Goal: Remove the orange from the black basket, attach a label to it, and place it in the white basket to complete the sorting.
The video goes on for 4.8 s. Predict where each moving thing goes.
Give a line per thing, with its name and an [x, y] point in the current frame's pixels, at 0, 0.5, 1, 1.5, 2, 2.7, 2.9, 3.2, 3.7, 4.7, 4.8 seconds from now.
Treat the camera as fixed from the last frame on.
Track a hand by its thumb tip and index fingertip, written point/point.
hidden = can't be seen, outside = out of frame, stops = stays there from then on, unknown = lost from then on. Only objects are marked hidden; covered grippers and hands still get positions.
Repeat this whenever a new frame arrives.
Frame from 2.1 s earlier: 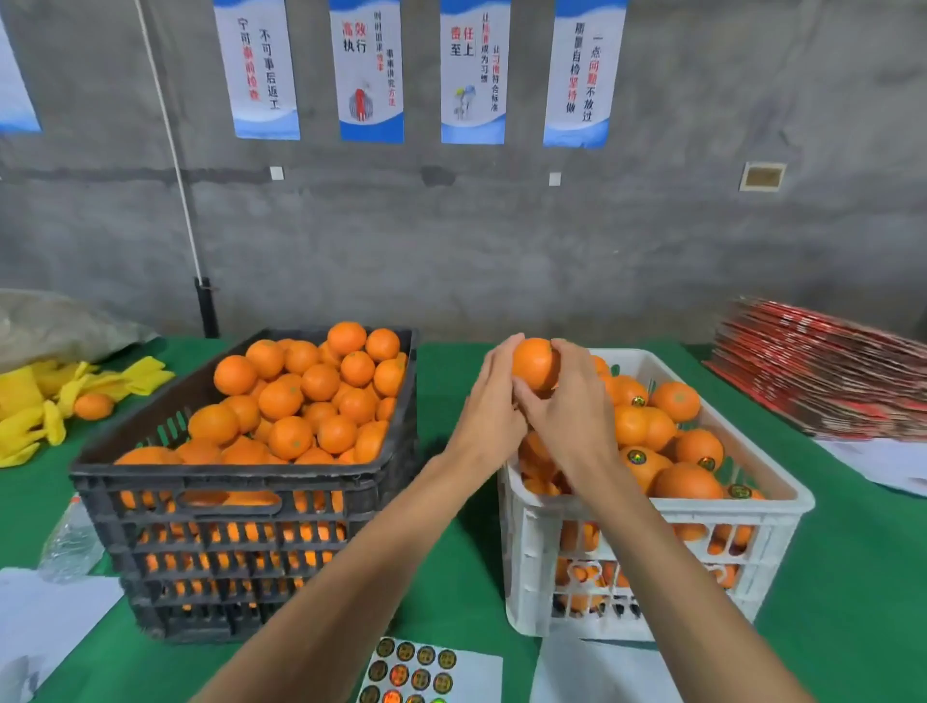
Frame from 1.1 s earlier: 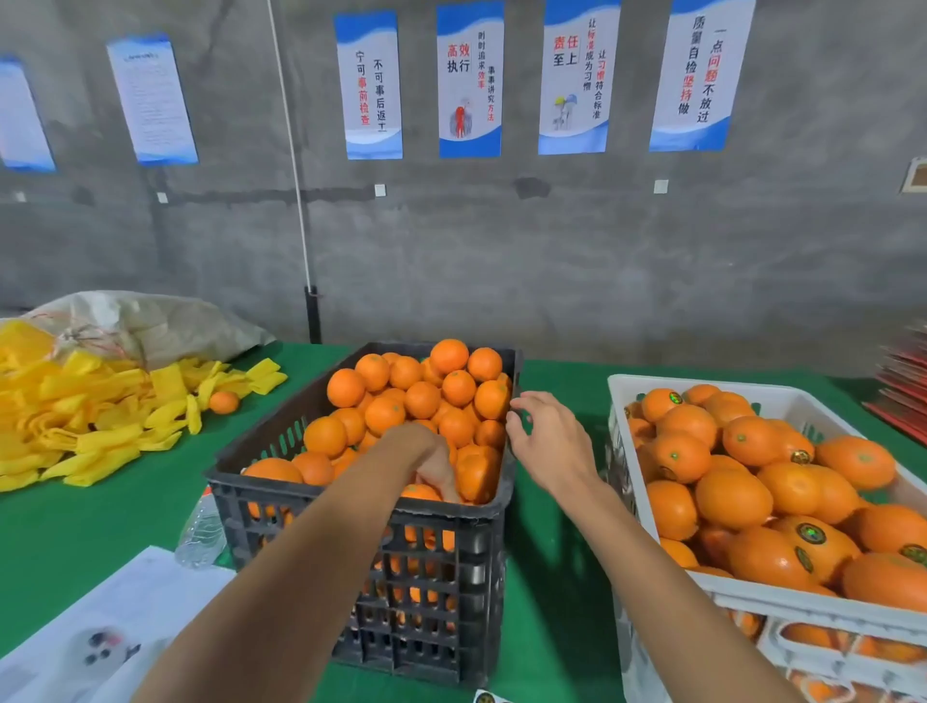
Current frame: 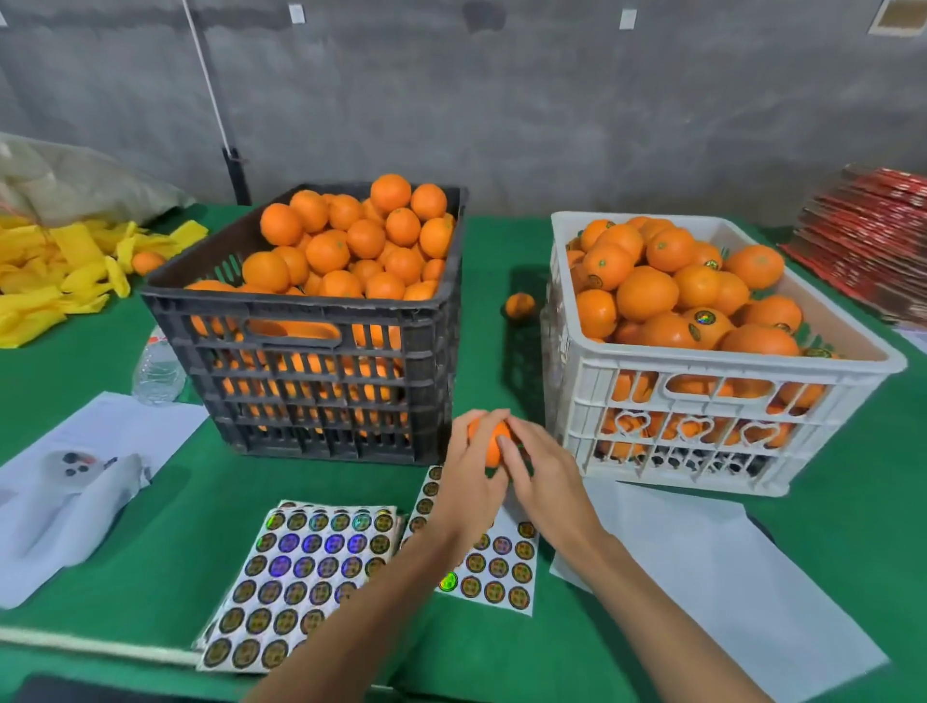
orange: [490, 441] [483, 443] [469, 439] [476, 424] [564, 268] [721, 306] stops
orange: hidden hidden hidden hidden hidden hidden hidden hidden [350, 208] [486, 432] [483, 432]
partly used sticker sheet: [475, 548] [475, 548] [484, 518] [479, 492] stops
left hand: [495, 465]/[509, 416] [494, 467]/[500, 419] [488, 469]/[486, 421] [497, 430]/[461, 390] [564, 283]/[548, 221] [455, 256]/[427, 232] [349, 291]/[314, 271] [256, 292]/[243, 282] [369, 215]/[352, 186] [502, 452]/[511, 421] [497, 449]/[505, 422]
right hand: [505, 442]/[501, 419] [519, 496]/[528, 479] [521, 501]/[525, 497] [522, 410]/[522, 409] [556, 276]/[584, 247] [523, 260]/[525, 239] [408, 253]/[410, 230] [363, 248]/[362, 231] [386, 228]/[383, 198] [499, 521]/[501, 494] [500, 519]/[501, 498]

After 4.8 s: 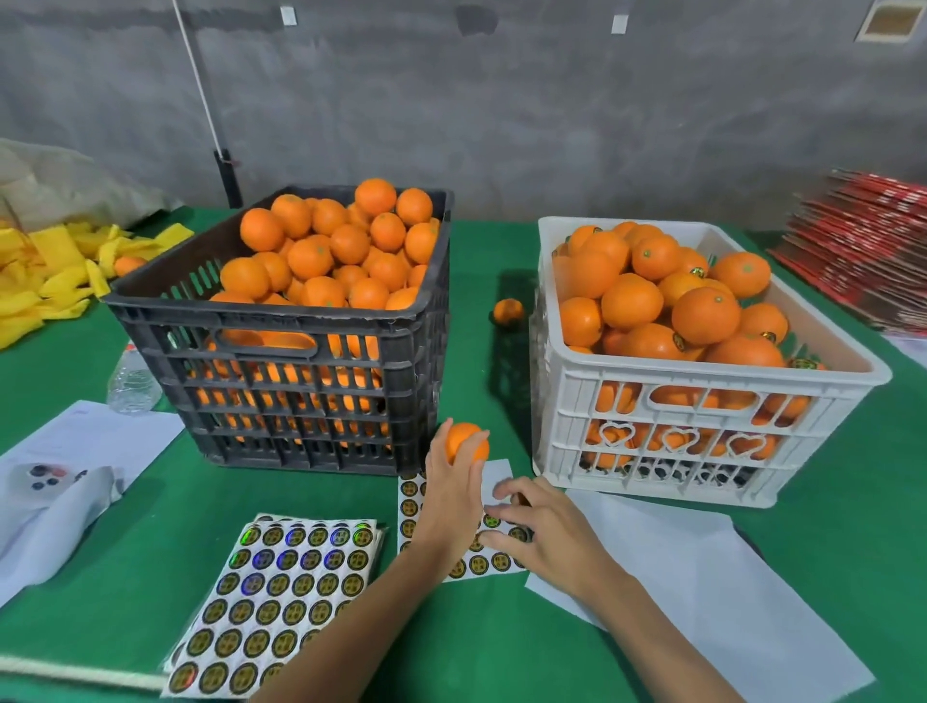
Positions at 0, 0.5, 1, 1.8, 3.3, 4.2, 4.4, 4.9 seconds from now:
orange: [466, 442] [460, 447] [461, 450] [460, 452] [585, 320] [590, 327] stops
orange: hidden hidden hidden hidden hidden [417, 259] [426, 220] [478, 435]
left hand: [480, 460]/[489, 432] [472, 459]/[480, 434] [471, 462]/[480, 437] [470, 463]/[479, 439] [522, 259]/[523, 237] [408, 274]/[418, 250] [437, 244]/[420, 190] [488, 456]/[480, 404]
right hand: [481, 533]/[484, 510] [484, 536]/[486, 526] [483, 546]/[483, 512] [482, 531]/[482, 536] [594, 320]/[608, 296] [466, 336]/[466, 302] [472, 279]/[479, 237] [505, 460]/[497, 424]

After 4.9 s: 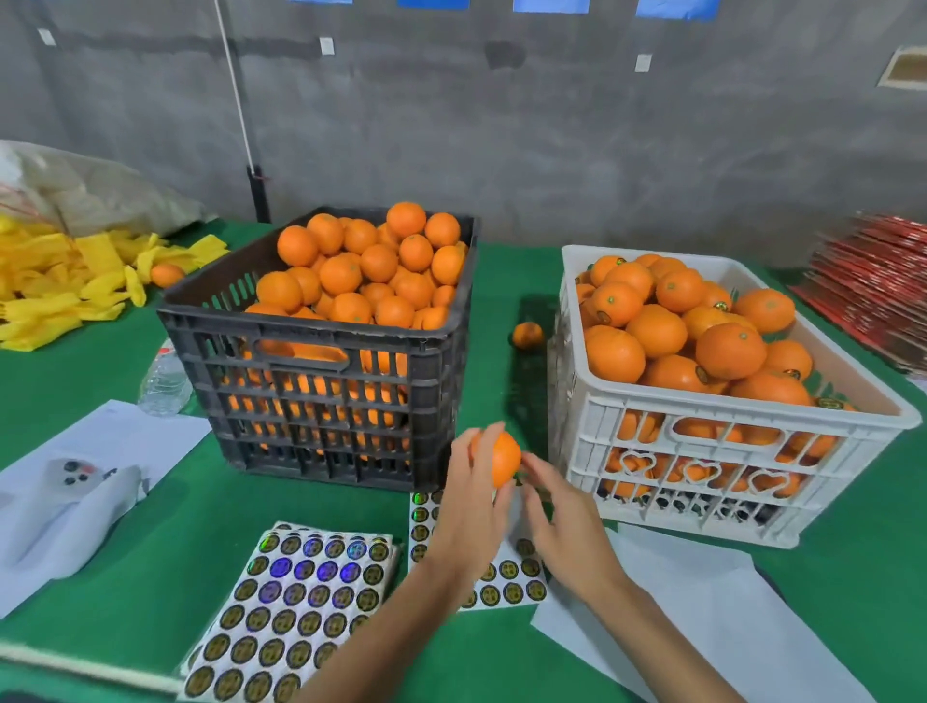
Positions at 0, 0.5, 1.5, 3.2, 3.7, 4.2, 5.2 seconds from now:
orange: [498, 457] [472, 488] [518, 361] hidden hidden hidden hidden
orange: hidden hidden hidden hidden [456, 225] [524, 358] [474, 488]
partly used sticker sheet: [478, 551] [468, 550] [473, 465] [473, 465] [473, 465] [473, 465] [463, 555]
left hand: [507, 478]/[501, 426] [480, 530]/[490, 465] [532, 388]/[536, 326] unknown
right hand: [524, 484]/[518, 447] [508, 556]/[518, 529] [563, 354]/[556, 355] [510, 282]/[508, 265] [498, 254]/[500, 212] [542, 377]/[543, 337] [516, 568]/[516, 552]

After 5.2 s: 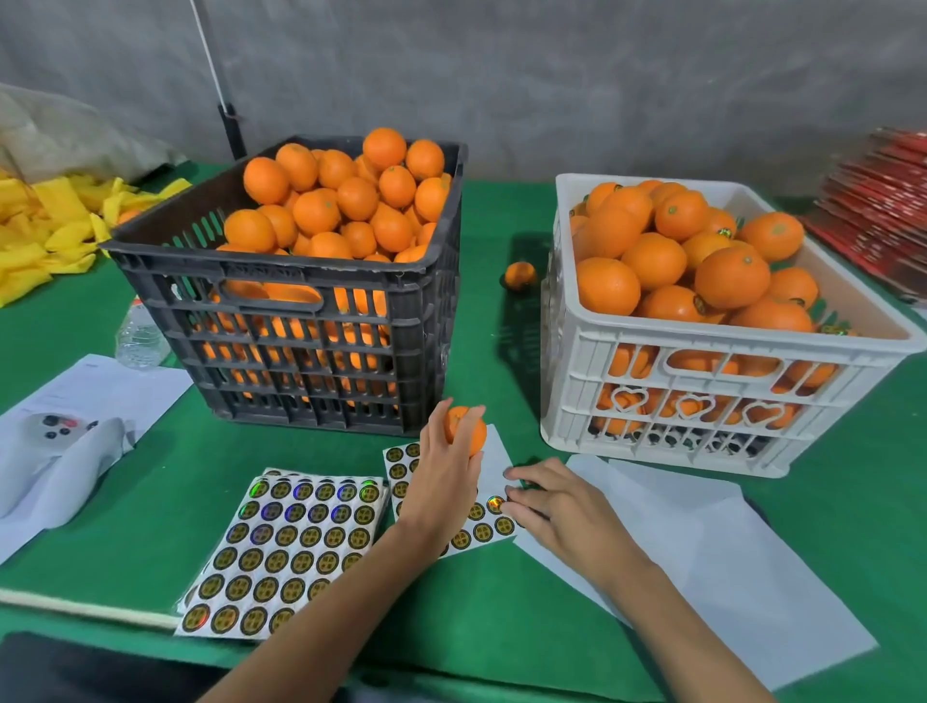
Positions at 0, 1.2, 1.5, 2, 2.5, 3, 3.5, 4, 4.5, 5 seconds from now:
orange: [463, 429] [493, 328] [569, 187] [722, 179] hidden hidden hidden hidden hidden hidden
orange: hidden hidden hidden hidden hidden [326, 195] [483, 169] [454, 431] [460, 441] [462, 439]
left hand: [477, 450]/[480, 408] [514, 356]/[483, 287] [568, 224]/[546, 142] [572, 145]/[556, 92] [357, 243]/[346, 192] [340, 209]/[334, 172] [522, 197]/[474, 121] [473, 453]/[444, 402] [469, 465]/[459, 414] [474, 464]/[459, 410]
right hand: [507, 504]/[507, 489] [531, 308]/[532, 309] [578, 179]/[583, 186] [735, 191]/[732, 173] [455, 160]/[456, 146] [405, 174]/[403, 158] [475, 174]/[510, 135] [480, 482]/[481, 442] [477, 524]/[481, 512] [482, 509]/[482, 505]

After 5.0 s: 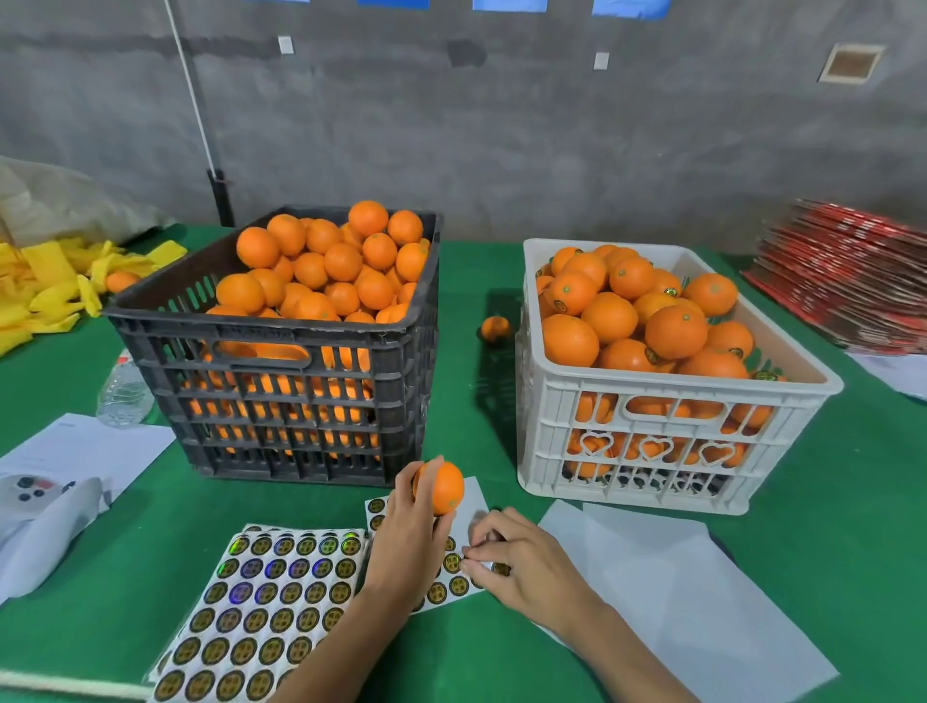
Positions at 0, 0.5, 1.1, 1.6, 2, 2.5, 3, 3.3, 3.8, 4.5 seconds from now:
orange: [442, 487] [441, 486] [465, 356] [555, 237] [551, 262] stops
orange: hidden hidden hidden hidden hidden [261, 287] [291, 234] [424, 253] [461, 458] [452, 484]
partly used sticker sheet: [432, 546] [432, 548] [429, 484] [429, 484] [429, 484] [429, 484] [429, 484] [429, 484] [429, 484] [430, 537]
left hand: [453, 512]/[438, 459] [453, 511]/[437, 459] [479, 375]/[452, 324] [531, 247]/[512, 202] [395, 269]/[377, 255] [249, 308]/[251, 278] [314, 250]/[272, 211] [453, 274]/[413, 211] [482, 471]/[452, 424] [466, 502]/[454, 454]
right hand: [462, 556]/[462, 554] [472, 552]/[477, 562] [487, 344]/[484, 338] [556, 248]/[562, 210] [562, 241]/[560, 240] [460, 223]/[463, 225] [429, 257]/[422, 248] [459, 272]/[443, 242] [491, 474]/[475, 455] [472, 577]/[475, 556]

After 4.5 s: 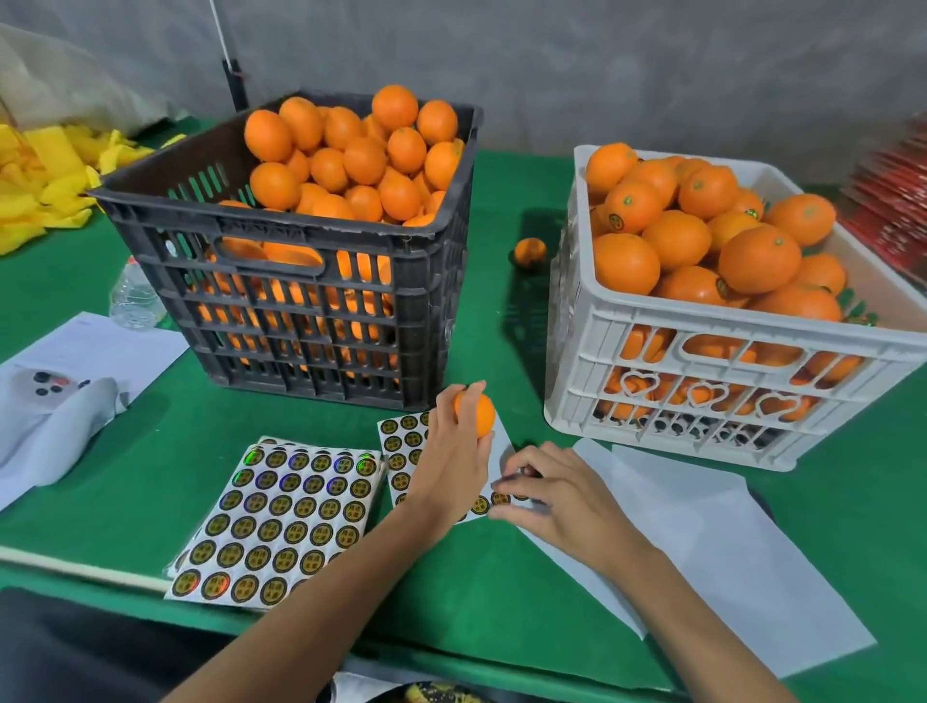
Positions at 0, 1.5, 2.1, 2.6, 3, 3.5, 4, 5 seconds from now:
orange: [474, 413] [490, 337] [740, 150] [745, 162] [748, 168] [748, 168] [748, 168] hidden
orange: [394, 106] [394, 106] [394, 106] [394, 106] [394, 106] [402, 101] [437, 53] [484, 421]
partly used sticker sheet: [449, 467] [472, 463] stops
left hand: [488, 432]/[479, 383] [506, 353]/[487, 298] [672, 187]/[690, 112] [544, 153]/[518, 123] [416, 138]/[414, 104] [418, 118]/[404, 72] [450, 75]/[449, 21] [488, 446]/[478, 393]
right hand: [491, 508]/[494, 487] [520, 331]/[527, 332] [709, 167]/[742, 155] [764, 166]/[759, 161] [629, 123]/[626, 115] [527, 133]/[527, 120] [495, 82]/[496, 54] [496, 528]/[503, 491]

